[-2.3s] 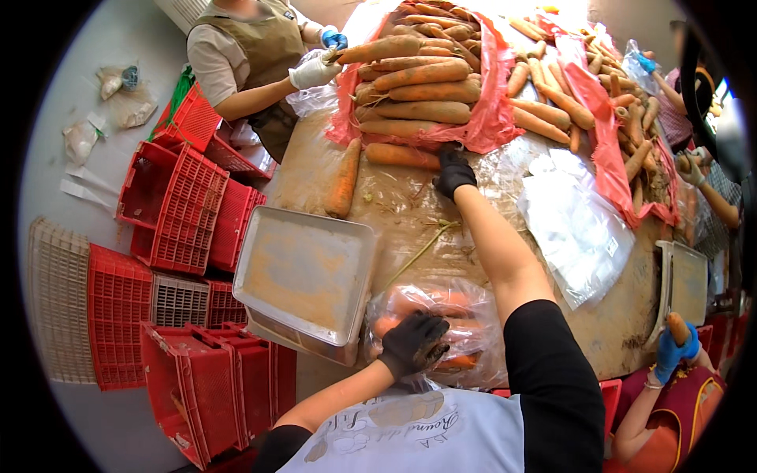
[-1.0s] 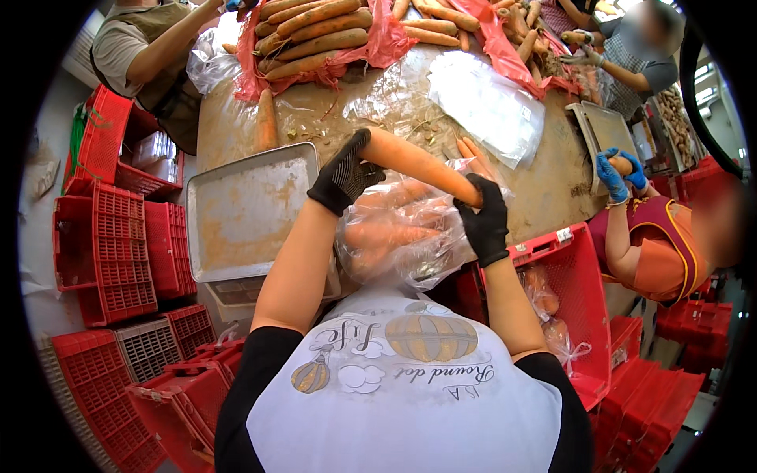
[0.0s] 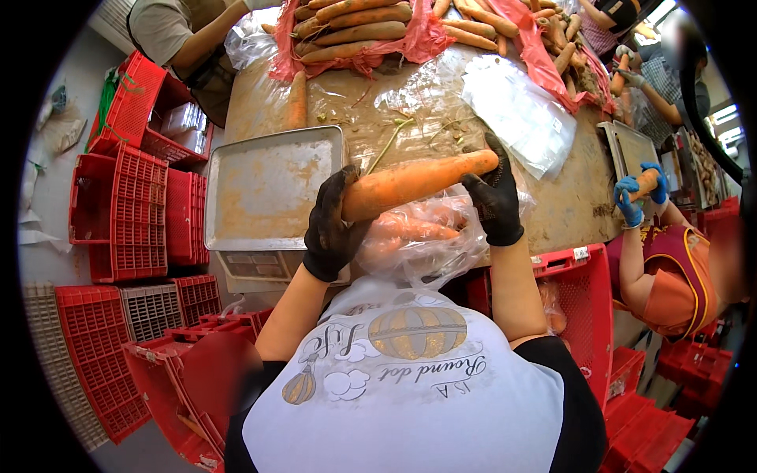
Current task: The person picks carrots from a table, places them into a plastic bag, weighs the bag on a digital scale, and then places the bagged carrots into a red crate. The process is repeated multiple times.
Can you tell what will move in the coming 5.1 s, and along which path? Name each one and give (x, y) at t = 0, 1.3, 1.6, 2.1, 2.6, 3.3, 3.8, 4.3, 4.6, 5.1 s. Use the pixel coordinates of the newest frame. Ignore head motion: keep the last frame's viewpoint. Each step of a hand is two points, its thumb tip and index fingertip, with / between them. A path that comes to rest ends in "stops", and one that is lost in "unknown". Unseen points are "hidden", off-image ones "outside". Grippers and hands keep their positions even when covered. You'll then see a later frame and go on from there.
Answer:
large carrot: (419, 181) (401, 200) (391, 192) (409, 177) (404, 185) (417, 203) (412, 213) (428, 218) (430, 226) (585, 197)
left hand: (377, 212)/(347, 166) (358, 238)/(360, 209) (347, 234)/(324, 186) (389, 221)/(376, 192) (393, 226)/(375, 187) (390, 246)/(368, 191) (344, 212)/(349, 200) (387, 246)/(388, 215) (378, 244)/(390, 224) (449, 243)/(449, 195)
right hand: (466, 177)/(488, 138) (437, 189)/(445, 149) (459, 167)/(454, 151) (363, 196)/(355, 186) (422, 150)/(424, 146) (497, 154)/(488, 166) (472, 205)/(480, 162) (463, 197)/(503, 151) (492, 193)/(494, 171) (610, 199)/(608, 171)

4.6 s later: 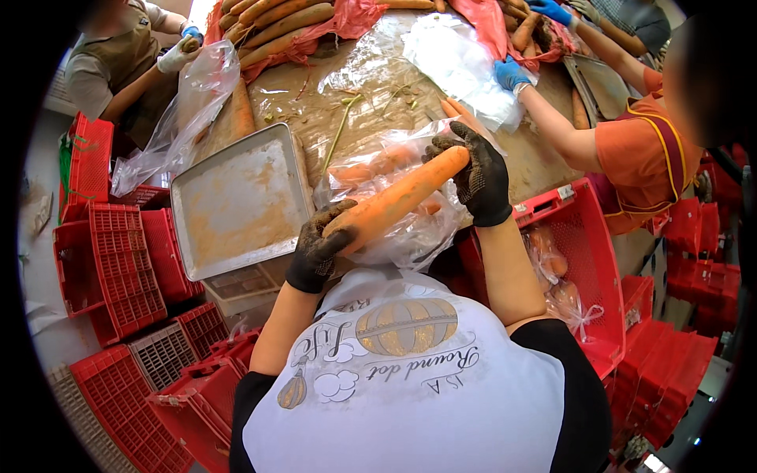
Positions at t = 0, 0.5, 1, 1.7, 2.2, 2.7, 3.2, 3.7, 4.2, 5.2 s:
large carrot: (399, 200) (557, 133) (376, 183) (374, 177) (374, 165) stops
large carrot: (408, 4) (408, 4) (408, 4) (408, 4) (408, 4) (393, 6) (396, 9) (386, 110) (396, 138) (452, 103)
clear plastic bag of carrots: (396, 203) (396, 203) (369, 187) (393, 182) (395, 181) (391, 183) (394, 186) (394, 195) (394, 195) (381, 190)
left hand: (349, 231)/(359, 207) (421, 212)/(410, 163) (272, 197)/(277, 179) (381, 182)/(378, 184) (391, 204)/(388, 200) (392, 213)/(389, 199) (392, 207)/(391, 196) (372, 137)/(375, 123) (355, 123)/(355, 108) (404, 219)/(400, 190)
right hand: (457, 150)/(453, 127) (585, 131)/(575, 102) (383, 203)/(374, 168) (417, 186)/(399, 157) (426, 19)/(429, 15) (417, 23)/(424, 12) (404, 12)/(414, 17) (448, 131)/(445, 111) (447, 180)/(457, 149) (426, 156)/(412, 132)

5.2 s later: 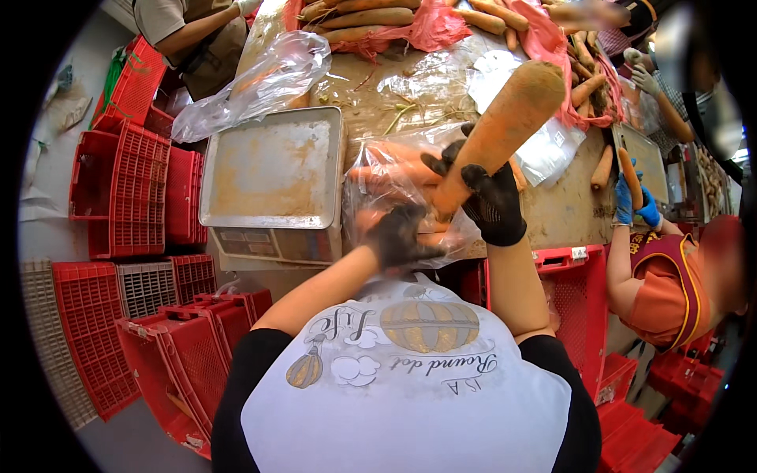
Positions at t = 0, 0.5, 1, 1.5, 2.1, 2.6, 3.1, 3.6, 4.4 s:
large carrot: (497, 136) (416, 212) stops
large carrot with thin root: (298, 97) (298, 97) (298, 97) (334, 86) (385, 75) (482, 156) (399, 199) (374, 219) (385, 229)
clear plastic bag of carrots: (408, 199) (425, 198) (421, 202) (397, 210) (405, 206) (418, 209) stops
left hand: (422, 232)/(425, 204) (346, 175)/(339, 176) (394, 215)/(392, 204) (378, 263)/(381, 253) (376, 252)/(377, 246) (396, 197)/(410, 171) (371, 171)/(399, 180) (335, 215)/(348, 193) (315, 249)/(313, 211)
right hand: (461, 177)/(454, 152) (432, 225)/(430, 204) (439, 164)/(431, 167) (286, 113)/(302, 102) (406, 99)/(402, 71) (521, 199)/(505, 165) (438, 244)/(453, 188) (441, 238)/(432, 204) (441, 259)/(457, 193)

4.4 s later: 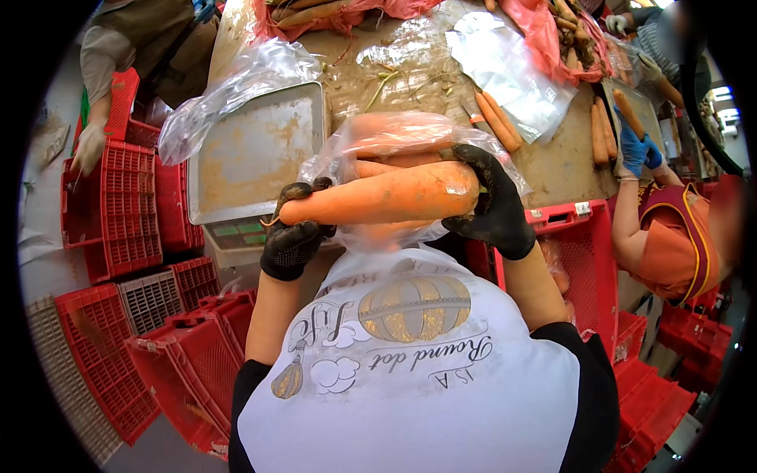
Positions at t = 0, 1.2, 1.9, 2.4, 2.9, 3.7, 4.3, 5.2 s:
large carrot: (407, 181) (407, 181) (407, 181) (407, 181) (407, 181) (407, 181) (407, 181) (427, 135)
large carrot with thin root: (382, 197) (384, 187) (385, 190) (387, 189) (378, 186) (397, 209) (412, 204) (443, 160)
clear plastic bag of carrots: (408, 175) (408, 175) (408, 175) (408, 175) (408, 175) (389, 183) (414, 177) (434, 125)
left hand: (310, 229)/(304, 188) (323, 221)/(311, 186) (338, 221)/(323, 184) (352, 218)/(339, 186) (322, 198)/(324, 167) (315, 191)/(327, 163) (335, 147)/(348, 118) (217, 13)/outside
right hand: (445, 223)/(455, 152) (447, 166)/(445, 149) (452, 160)/(444, 155) (438, 152)/(431, 157) (444, 203)/(447, 155) (458, 221)/(455, 195) (494, 206)/(498, 187) (632, 64)/(601, 31)

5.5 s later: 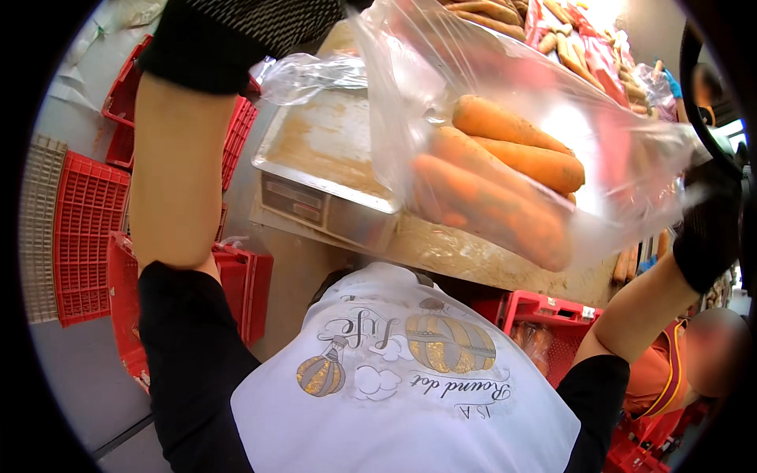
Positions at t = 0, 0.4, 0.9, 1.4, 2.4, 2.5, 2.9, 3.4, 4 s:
large carrot: (491, 169) (285, 109) (306, 129) stops
large carrot with thin root: (491, 209) (276, 134) (298, 158) stops
clear plastic bag of carrots: (503, 160) (316, 102) (295, 122) (299, 125) (295, 134) stops
nearly empty clear plastic bag: (310, 74) (310, 74) (310, 74) (346, 61) (435, 80) stops
left hand: outside (181, 6)/outside (175, 141)/(182, 130) (180, 162)/(184, 150) (165, 160)/(168, 150) (170, 163)/(173, 153) (189, 169)/(196, 159) (209, 193)/(215, 185) (289, 170)/(281, 145)
right hand: (601, 114)/(566, 72) (521, 55)/(517, 31) (458, 90)/(457, 85) (403, 89)/(401, 76) (580, 142)/(582, 136) (577, 139)/(579, 132) (462, 84)/(455, 81) (487, 130)/(481, 124) (472, 153)/(467, 156)

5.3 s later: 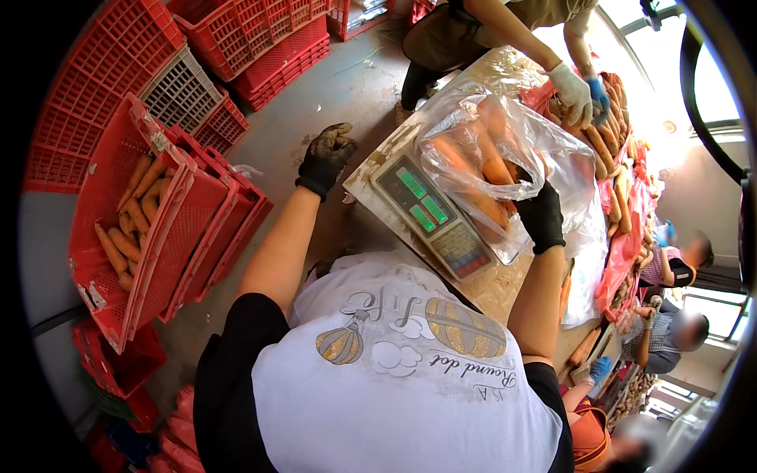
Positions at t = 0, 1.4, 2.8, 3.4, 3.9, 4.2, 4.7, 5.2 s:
large carrot: (491, 160) (491, 160) (491, 160) (474, 168) (522, 177) (555, 178) (565, 186) (613, 240)
clear plastic bag of carrots: (494, 166) (491, 175) (529, 177) (514, 185) (514, 182) (524, 187) (518, 190) (545, 190)
left hand: (354, 146)/(351, 132) (389, 167)/(393, 152) (507, 140)/(507, 107) (458, 155)/(463, 128) (445, 112)/(453, 111) (524, 63)/(531, 60) (446, 151)/(451, 142) (486, 246)/(501, 235)
right hand: (512, 190)/(519, 170) (504, 243)/(504, 235) (505, 232)/(502, 217) (442, 148)/(460, 132) (537, 158)/(516, 142) (538, 179)/(561, 162) (545, 194)/(551, 183) (628, 254)/(630, 228)

